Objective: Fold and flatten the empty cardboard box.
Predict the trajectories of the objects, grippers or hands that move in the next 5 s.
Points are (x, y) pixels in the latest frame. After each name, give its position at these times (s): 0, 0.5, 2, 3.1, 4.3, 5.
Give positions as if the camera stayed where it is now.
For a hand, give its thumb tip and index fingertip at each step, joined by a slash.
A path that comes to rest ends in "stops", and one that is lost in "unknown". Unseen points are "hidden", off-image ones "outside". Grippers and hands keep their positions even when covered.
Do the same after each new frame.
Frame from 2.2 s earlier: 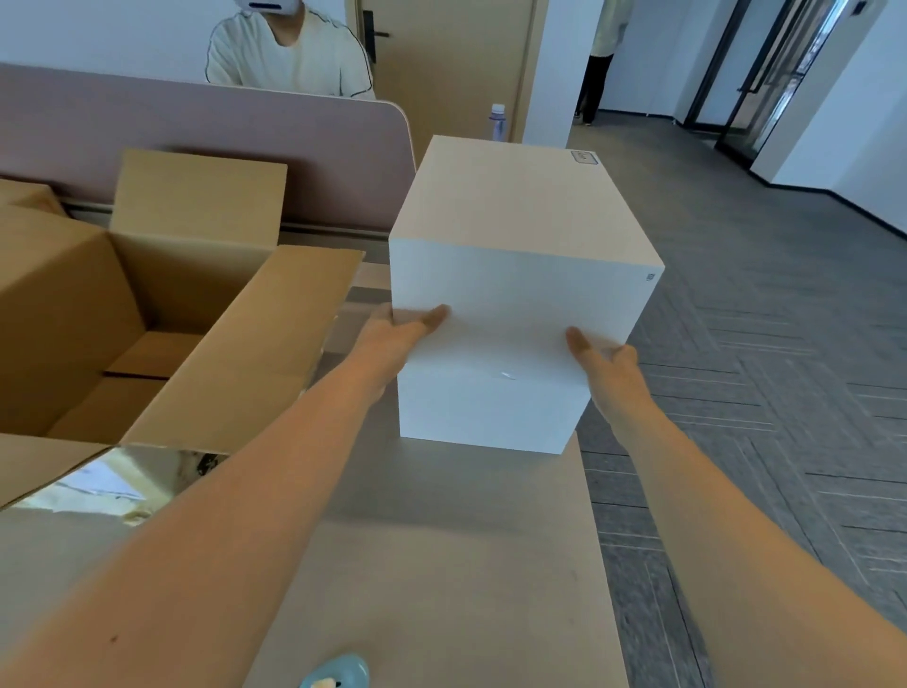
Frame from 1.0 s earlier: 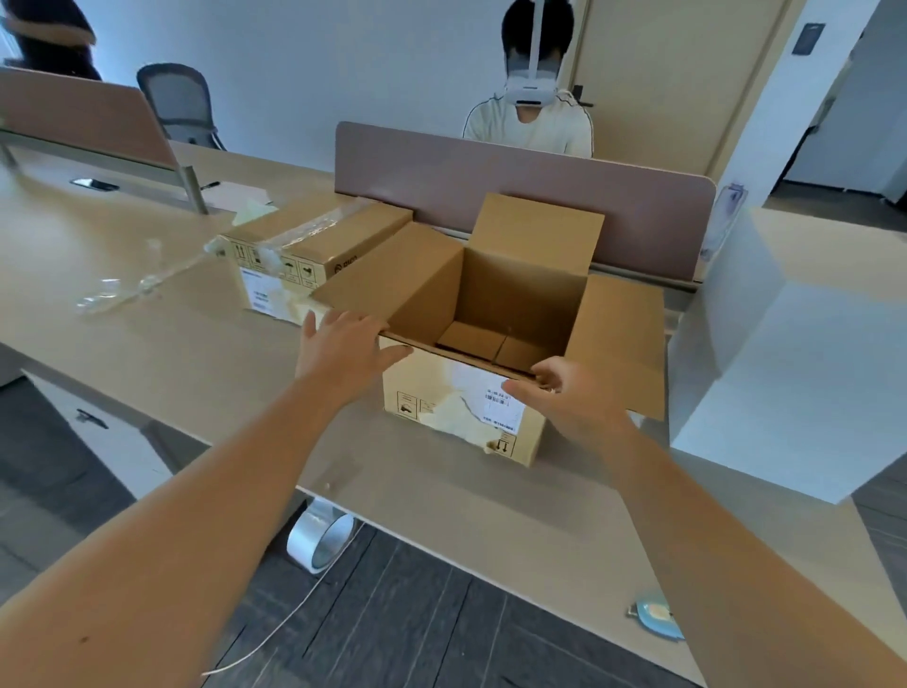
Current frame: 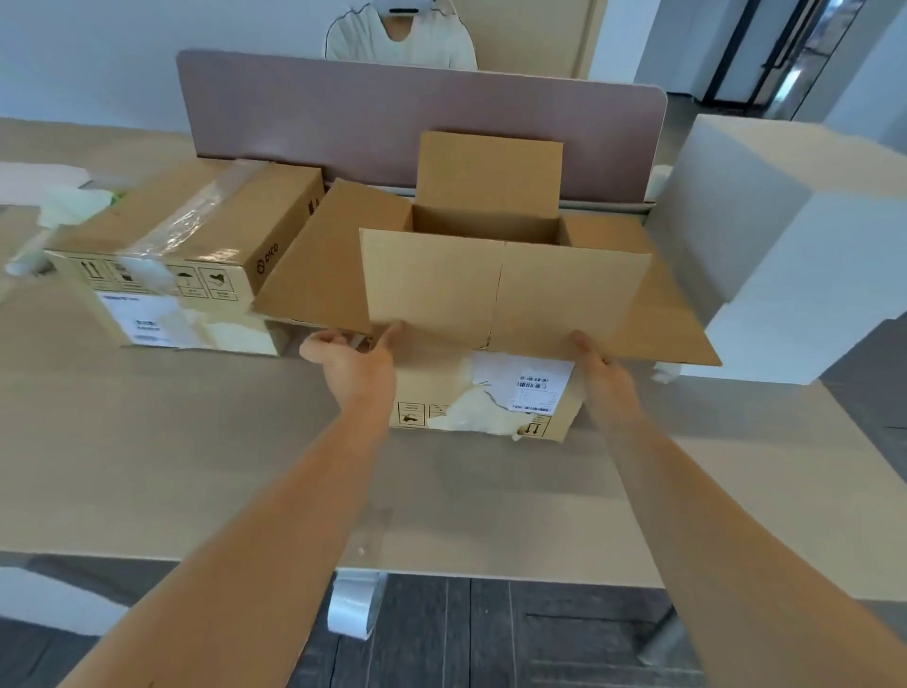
empty brown cardboard box: (485, 312) (485, 314) (474, 281) (481, 287) (451, 310) (451, 310)
left hand: (397, 326)/(343, 329) (392, 297)/(382, 327) (404, 275)/(368, 254) (442, 236)/(373, 198) (589, 311)/(576, 283) (679, 524)/(676, 467)
right hand: (570, 334)/(572, 351) (565, 334)/(578, 357) (541, 289)/(573, 273) (514, 226)/(578, 203) (652, 307)/(667, 306) (746, 546)/(736, 518)

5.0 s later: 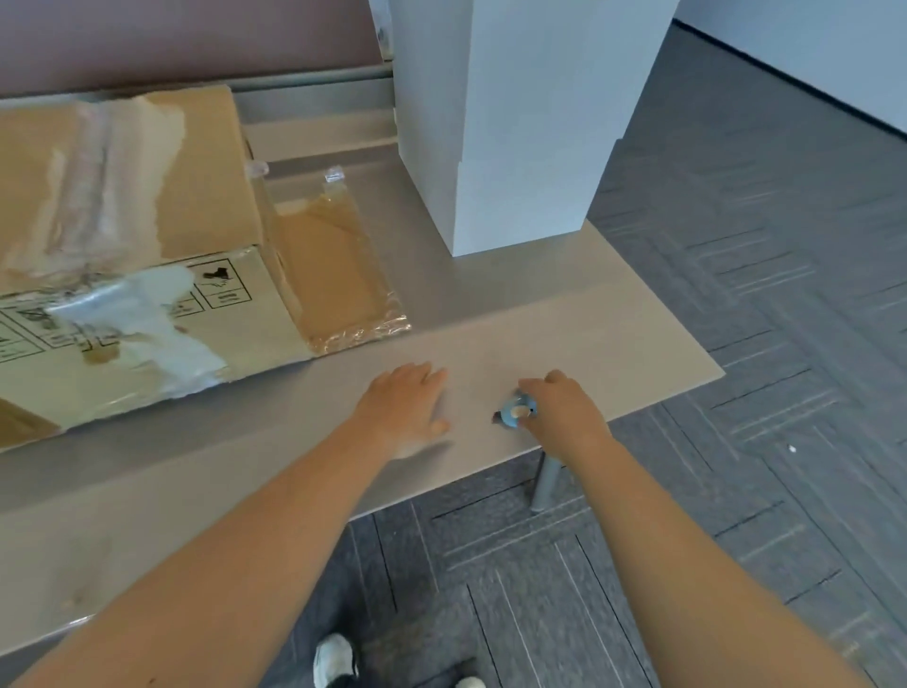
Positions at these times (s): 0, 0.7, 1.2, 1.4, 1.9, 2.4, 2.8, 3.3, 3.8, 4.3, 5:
empty brown cardboard box: (128, 255) (128, 255) (144, 259) (160, 261) (210, 247) (212, 249) (206, 255) (201, 254) stops
small blue box cutter: (517, 411) (273, 255) (90, 261) (119, 261) (304, 229) (263, 231) (236, 229) (210, 223) (210, 236) (182, 247) (166, 257)
left hand: (454, 413)/(450, 355) (217, 291)/(203, 216) (71, 306)/(77, 225) (106, 293)/(108, 228) (270, 244)/(236, 235) (238, 225)/(243, 171) (249, 237)/(273, 184) (254, 234)/(281, 194) stops
right hand: (523, 408)/(518, 383) (315, 262)/(323, 274) (201, 271)/(203, 283) (222, 262)/(226, 276) (351, 233)/(350, 243) (315, 235)/(310, 241) (311, 238)/(300, 243) (305, 235)/(284, 242) (291, 244)/(283, 255) (275, 251)/(260, 264) (261, 262)/(242, 278)

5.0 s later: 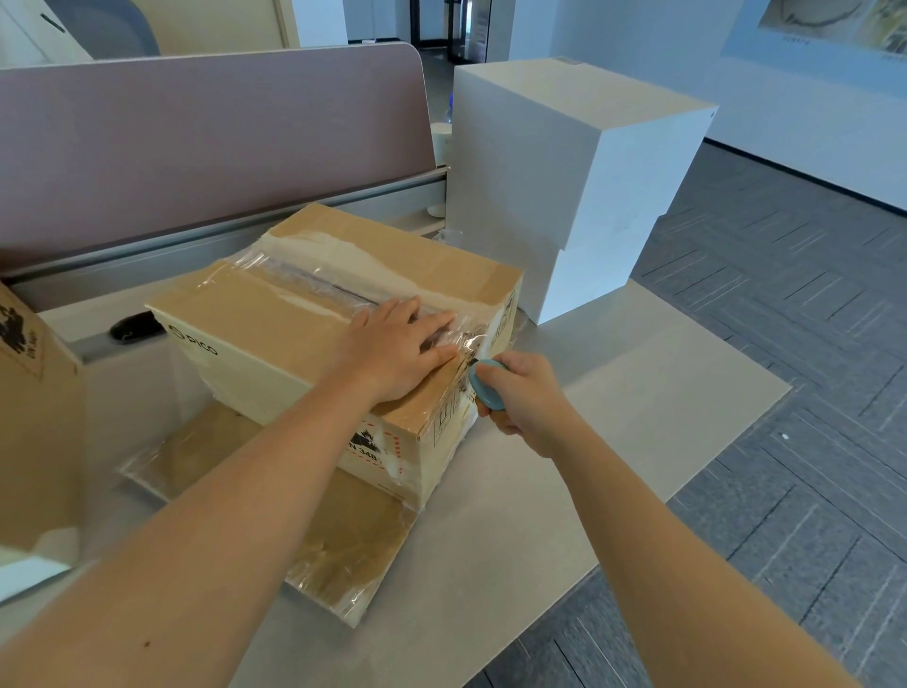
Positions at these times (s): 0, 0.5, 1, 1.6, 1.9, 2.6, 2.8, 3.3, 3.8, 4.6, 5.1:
empty brown cardboard box: (343, 362) (334, 390) (372, 425) (353, 407) (355, 407) (346, 414) (350, 415) (353, 417) (355, 420) (361, 419) (365, 422)
small blue box cutter: (486, 382) (545, 330) (446, 307) (241, 318) (234, 322) (226, 326) (227, 328) (236, 333) (289, 333) (364, 331) (443, 325)
left hand: (456, 340)/(452, 300) (477, 346)/(451, 309) (370, 339)/(326, 302) (237, 363)/(217, 303) (244, 363)/(230, 305) (239, 368)/(228, 307) (239, 370)/(230, 307) (244, 373)/(229, 308) (244, 371)/(228, 308) (331, 377)/(303, 305) (398, 377)/(365, 301)
right hand: (478, 366)/(481, 384) (535, 318)/(532, 320) (428, 291)/(432, 291) (232, 321)/(222, 307) (225, 320)/(214, 304) (221, 329)/(208, 324) (215, 347)/(207, 324) (218, 347)/(219, 322) (276, 339)/(279, 328) (374, 329)/(353, 324) (449, 324)/(425, 316)

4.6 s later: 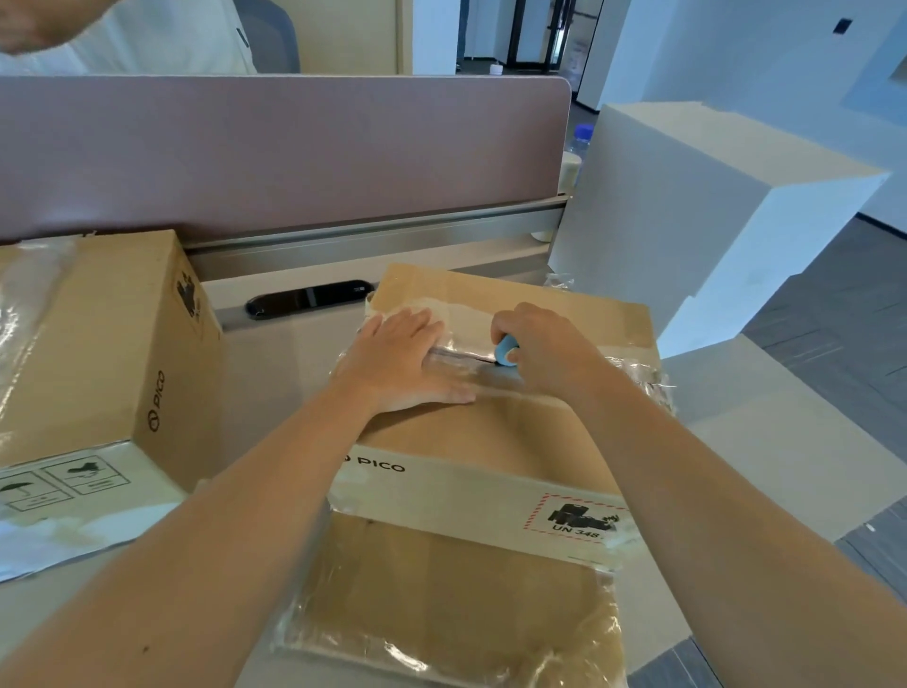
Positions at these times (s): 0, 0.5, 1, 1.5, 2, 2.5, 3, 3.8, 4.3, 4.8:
empty brown cardboard box: (489, 433) (495, 437) (496, 436) (496, 440) (503, 448) (498, 465) (442, 456) (509, 403) (479, 395) (523, 393)
small blue box cutter: (506, 349) (582, 356) (623, 366) (667, 374) (703, 340) (604, 405) (538, 342) (581, 357) (586, 338) (658, 353)
left hand: (472, 388)/(445, 315) (538, 400)/(506, 321) (581, 413)/(551, 332) (579, 415)/(550, 334) (592, 416)/(542, 339) (480, 431)/(458, 350) (432, 418)/(372, 358) (510, 406)/(424, 355) (495, 387)/(410, 370) (553, 391)/(512, 328)
right hand: (517, 349)/(495, 340) (590, 356)/(564, 344) (636, 378)/(608, 356) (687, 371)/(652, 358) (695, 336)/(706, 331) (604, 400)/(608, 389) (540, 338)/(545, 328) (593, 345)/(586, 335) (574, 328)/(586, 320) (661, 342)/(655, 334)

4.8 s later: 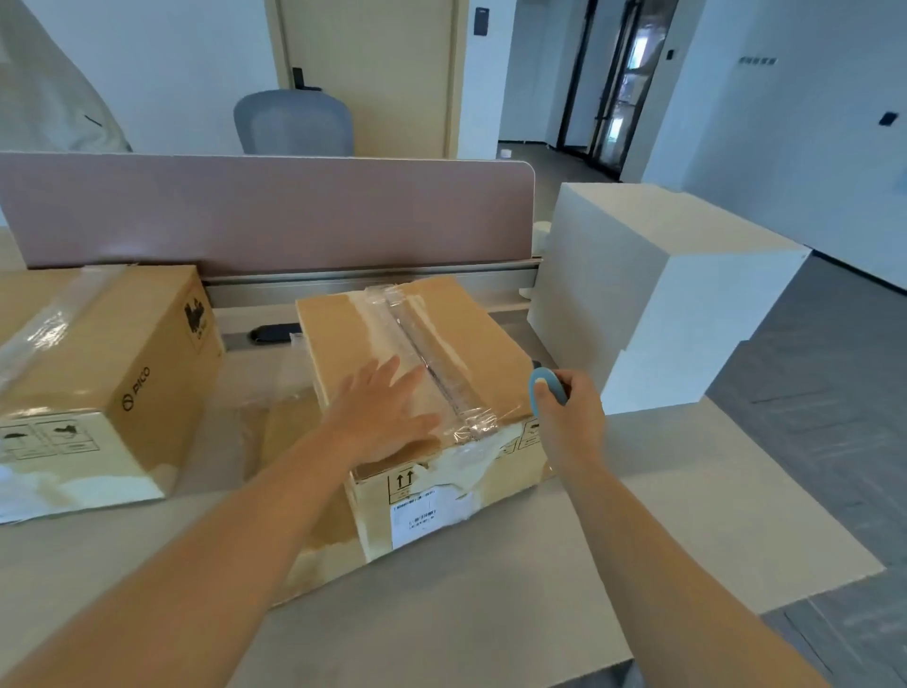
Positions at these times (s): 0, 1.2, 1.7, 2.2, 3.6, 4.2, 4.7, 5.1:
small blue box cutter: (546, 389) (546, 457) (546, 455) (549, 453) (522, 471) (555, 479) (693, 496) (702, 590)
left hand: (443, 411)/(425, 356) (506, 438)/(511, 387) (505, 436)/(516, 395) (507, 435)/(516, 396) (506, 430)/(516, 399) (507, 431)/(515, 399) (640, 477)/(628, 430) (649, 579)/(623, 531)
right hand: (546, 378)/(547, 372) (548, 446)/(547, 442) (550, 441)/(545, 440) (553, 449)/(545, 442) (527, 465)/(519, 464) (554, 463)/(551, 457) (687, 482)/(700, 473) (698, 577)/(694, 565)

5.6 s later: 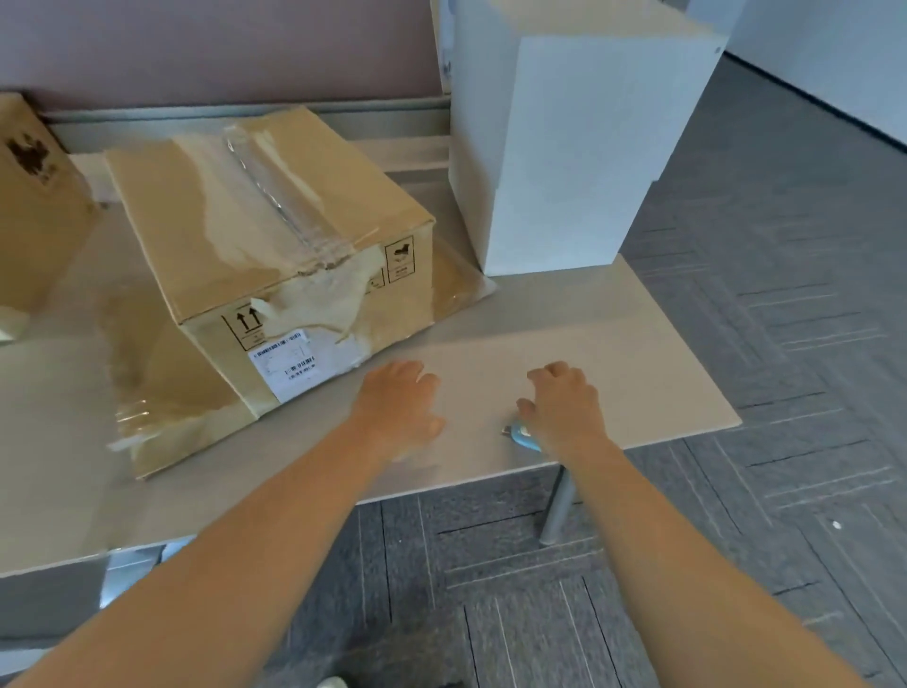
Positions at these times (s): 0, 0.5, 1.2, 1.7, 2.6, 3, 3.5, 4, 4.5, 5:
empty brown cardboard box: (276, 262) (298, 262) (285, 259) (279, 254) (267, 239) (270, 241) (267, 251) (285, 253) (267, 245) (235, 233)
left hand: (446, 406)/(436, 369) (310, 274)/(280, 206) (229, 245)/(214, 231) (159, 202)/(163, 198) (94, 190)/(41, 143) (156, 228)/(46, 204) (131, 234)/(55, 207) (208, 214)/(185, 196) (139, 145)/(99, 105) (45, 217)/(71, 276)
right hand: (522, 387)/(528, 369) (350, 256)/(364, 212) (273, 243)/(298, 237) (252, 237)/(269, 210) (280, 180)/(296, 166) (307, 184)/(345, 131) (249, 221)/(321, 178) (212, 208)/(256, 188) (181, 125)/(220, 114) (143, 212)/(202, 262)

